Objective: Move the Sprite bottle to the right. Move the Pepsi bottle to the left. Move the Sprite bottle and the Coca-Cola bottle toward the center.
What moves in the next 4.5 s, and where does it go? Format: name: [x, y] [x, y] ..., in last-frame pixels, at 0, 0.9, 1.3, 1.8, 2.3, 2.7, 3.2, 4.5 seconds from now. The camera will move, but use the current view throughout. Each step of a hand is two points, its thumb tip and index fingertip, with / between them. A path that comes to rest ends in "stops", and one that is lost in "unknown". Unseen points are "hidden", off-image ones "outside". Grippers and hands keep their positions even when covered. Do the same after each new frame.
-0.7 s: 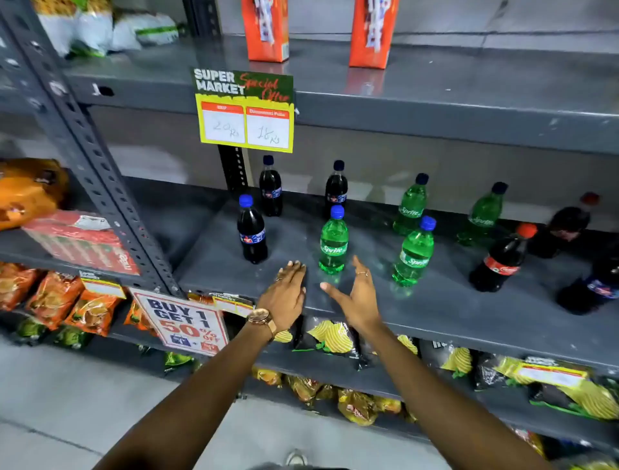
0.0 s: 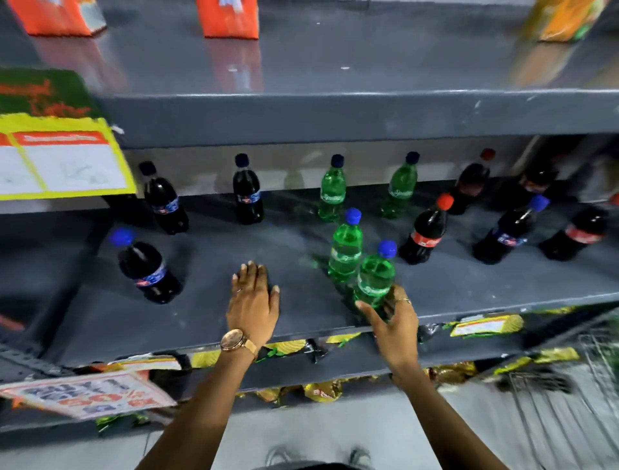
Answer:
green Sprite bottle: [374, 277] [389, 241] [389, 241] [389, 241] [389, 241] [389, 241] [389, 241] [428, 247]
Pepsi bottle with blue cap: [508, 233] [508, 233] [501, 246] [316, 285] [262, 257] [254, 258] stops
Coca-Cola bottle with red cap: [426, 233] [426, 233] [426, 233] [426, 233] [426, 233] [426, 233] [426, 233] [506, 238]
left hand: [273, 285]/[258, 264] [281, 283]/[258, 258] [280, 281]/[260, 261] [246, 285]/[230, 262] [235, 288]/[222, 264] [234, 289]/[222, 264] [245, 304]/[225, 282] [446, 266]/[415, 260]
right hand: [357, 303]/[371, 287] [476, 253]/[524, 249] [476, 267]/[499, 254] [303, 312]/[317, 287] [248, 284]/[265, 265] [239, 287]/[262, 265] [275, 298]/[291, 279] [480, 262]/[492, 244]

